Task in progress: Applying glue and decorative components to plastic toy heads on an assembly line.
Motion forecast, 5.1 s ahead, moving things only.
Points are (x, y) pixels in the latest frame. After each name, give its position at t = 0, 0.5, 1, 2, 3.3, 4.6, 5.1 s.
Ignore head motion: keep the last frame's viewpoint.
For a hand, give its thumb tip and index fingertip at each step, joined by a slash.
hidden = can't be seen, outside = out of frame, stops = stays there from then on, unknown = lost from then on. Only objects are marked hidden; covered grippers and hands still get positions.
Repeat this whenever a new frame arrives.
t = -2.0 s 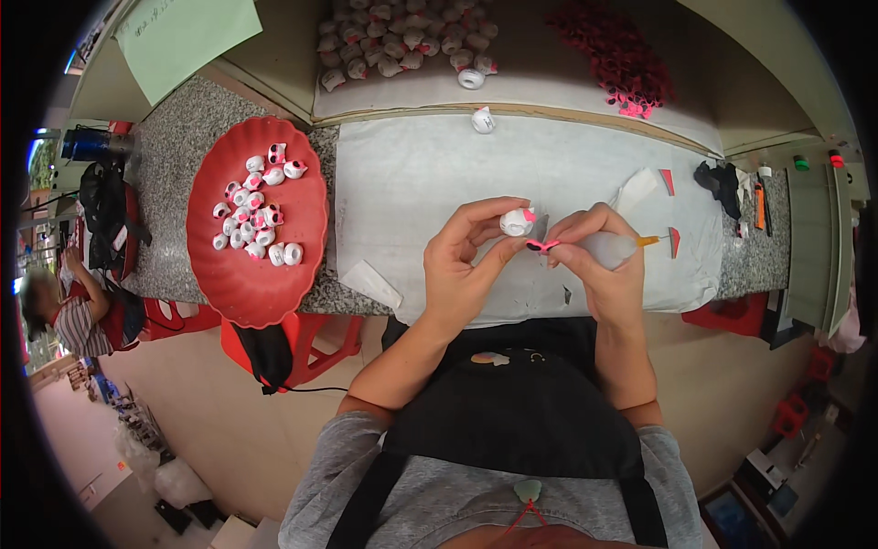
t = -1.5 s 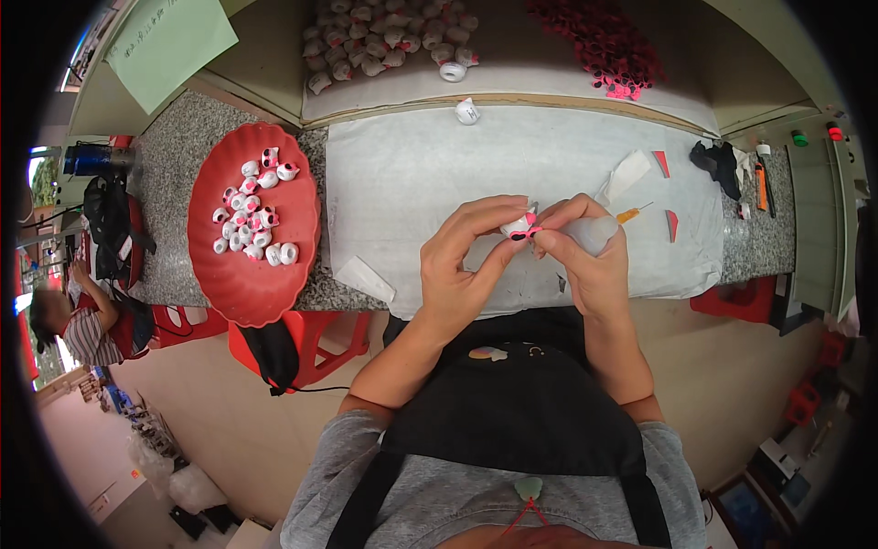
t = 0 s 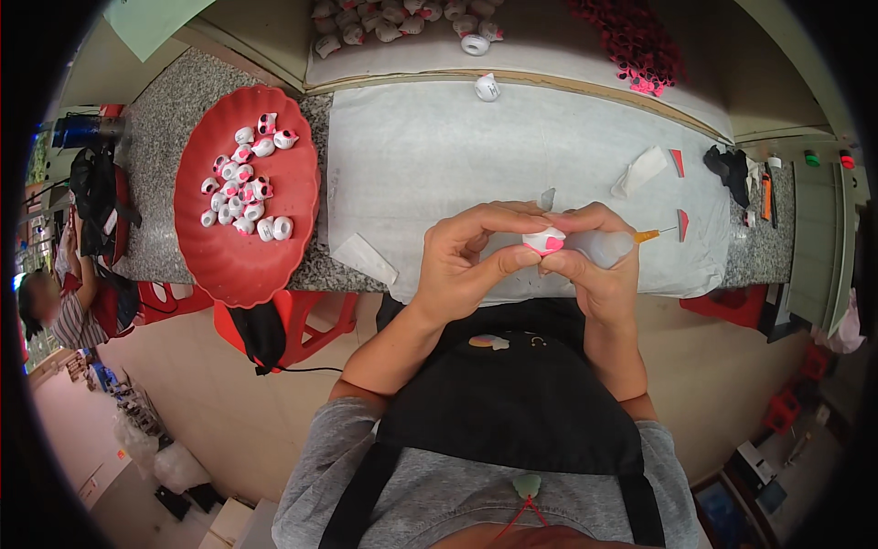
white cat toy head with pink bow: (543, 240) (535, 241) (440, 205) (280, 158) stops
white cat toy head with pink bow: (487, 88) (487, 88) (487, 88) (529, 196) (536, 208) (480, 173) (484, 176)
glue bottle with orange needle tip: (604, 247) (595, 241) (611, 212) (677, 268) (627, 305) (654, 103) (589, 20)
left hand: (536, 259)/(540, 225) (520, 258)/(526, 226) (373, 154)/(372, 119) (527, 216)/(515, 168) (534, 231)/(525, 182) (484, 198)/(465, 156) (487, 199)/(468, 157)
right hand: (546, 258)/(553, 223) (541, 256)/(544, 221) (572, 221)/(564, 183) (662, 288)/(697, 248) (580, 321)/(648, 294) (634, 108)/(636, 87) (596, 27)/(591, 9)

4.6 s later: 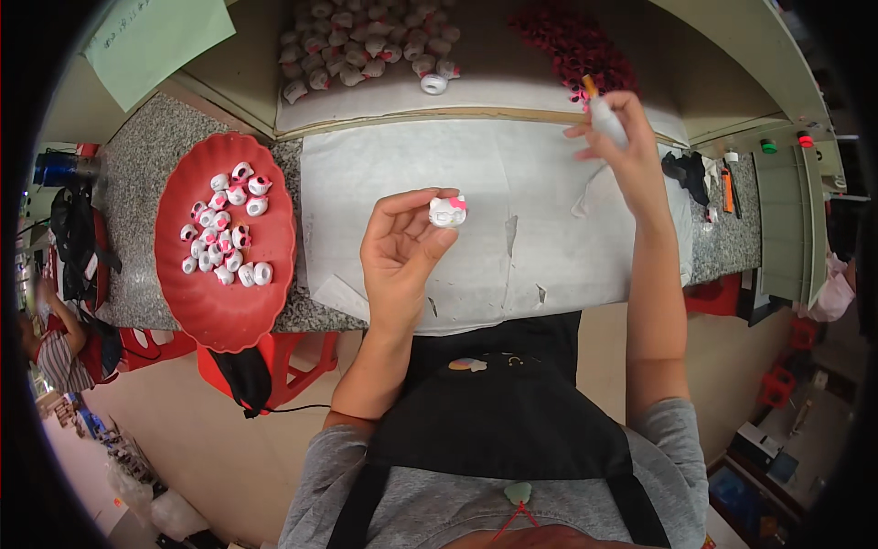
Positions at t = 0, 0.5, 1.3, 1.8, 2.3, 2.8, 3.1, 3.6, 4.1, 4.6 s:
white cat toy head with pink bow: (447, 210) (449, 212) (503, 222) (508, 230) (512, 239) (521, 256) (522, 261) (518, 256) (508, 243) (498, 223)
glue bottle with orange needle tip: (606, 124) (542, 46) (563, 199) (588, 251) (577, 252) (568, 257) (569, 261) (565, 260) (568, 250) (585, 265)
tiny pink toy sunglasses: hidden hidden (521, 214) (527, 255) (518, 248) (519, 267) (523, 270) (515, 265) (510, 255) (506, 249)
folded white tissue: (593, 194) (593, 194) (593, 194) (593, 194) (593, 194) (593, 194) (593, 194) (593, 194) (593, 194) (506, 237)
left hand: (453, 234)/(432, 195) (455, 234)/(435, 196) (505, 246)/(496, 206) (503, 248)/(494, 205) (508, 258)/(504, 222) (510, 272)/(515, 241) (510, 272)/(519, 248) (508, 272)/(511, 239) (501, 261)/(501, 228) (491, 249)/(483, 213)
right hand: (587, 131)/(589, 110) (549, 53)/(544, 35) (529, 214)/(529, 209) (546, 251)/(551, 243) (530, 249)/(538, 238) (521, 273)/(525, 237) (523, 276)/(526, 243) (519, 274)/(524, 238) (537, 254)/(537, 213) (547, 247)/(552, 233)

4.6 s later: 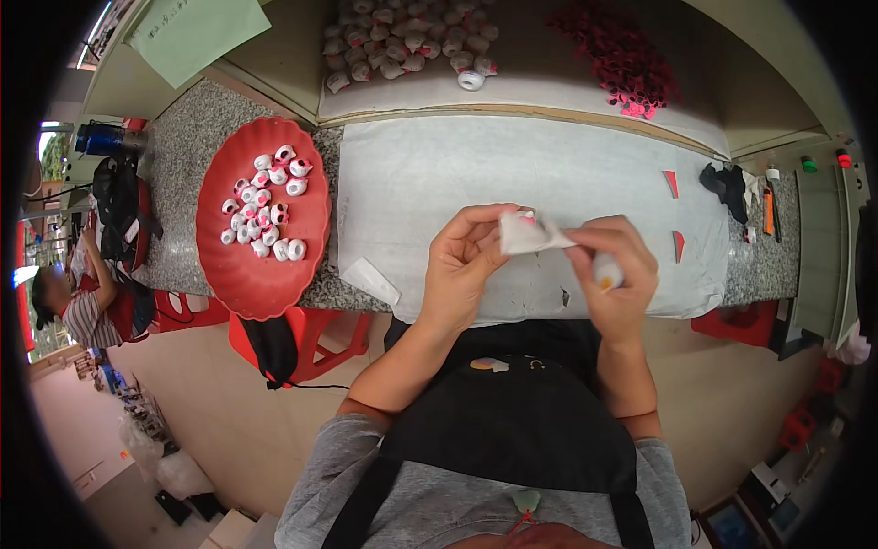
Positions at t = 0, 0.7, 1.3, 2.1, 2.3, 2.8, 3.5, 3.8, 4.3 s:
white cat toy head with pink bow: (521, 220) (519, 226) (508, 231) (514, 228) (505, 246) (392, 227) (278, 212) stops
glue bottle with orange needle tip: (608, 270) (661, 258) (627, 249) (576, 249) (567, 254) (669, 232) (558, 60) hidden hidden
tiny pink toy sunglasses: (529, 246) (524, 237) hidden hidden hidden hidden (278, 214) stops
folded white tissue: (530, 235) (594, 243) (656, 198) (522, 244) (519, 260) (629, 193) hidden hidden hidden
bunch of white toy heads: (450, 36) (450, 36) (450, 36) (450, 36) (450, 36) (450, 36) (450, 36) (447, 54) (475, 63)
left hand: (514, 246)/(509, 209) (515, 240)/(518, 204) (498, 240)/(508, 206) (512, 242)/(517, 213) (511, 257)/(521, 237) (316, 216)/(312, 199) (423, 63)/(391, 36) (440, 53)/(398, 24) (483, 59)/(457, 26)
right hand: (572, 248)/(576, 235) (622, 245)/(629, 231) (597, 235)/(604, 211) (536, 238)/(541, 227) (537, 249)/(543, 242) (640, 224)/(645, 200) (542, 69)/(533, 39) outside (491, 16)/outside

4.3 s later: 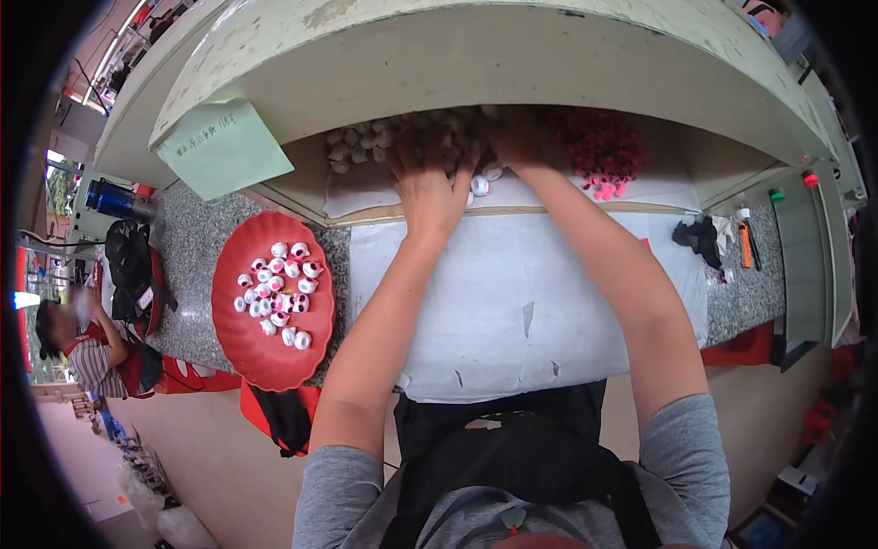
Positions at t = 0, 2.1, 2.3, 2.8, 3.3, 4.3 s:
glue bottle with orange needle tip: hidden (638, 137) (641, 144) (648, 163) (655, 185) (618, 327)
bunch of white toy heads: (466, 158) (500, 247) stops
pile of pink toy sunglasses: (601, 148) (605, 169) (605, 169) (598, 165) (589, 147) (589, 165)
left hand: (474, 159)/(449, 128) (590, 133)/(578, 104) unknown
right hand: (479, 112)/(486, 89) (628, 144)/(635, 116) (619, 103)/(625, 83) (612, 96)/(615, 79) (638, 188)/(636, 168) (619, 338)/(628, 304)

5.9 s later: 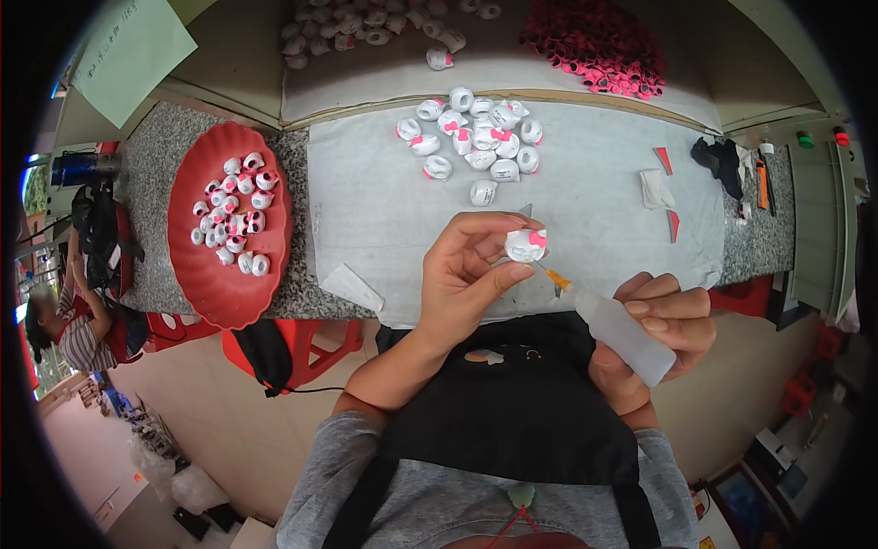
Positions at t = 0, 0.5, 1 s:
left hand: (531, 273)/(514, 223) (534, 274)/(518, 223) (538, 278)/(529, 233)

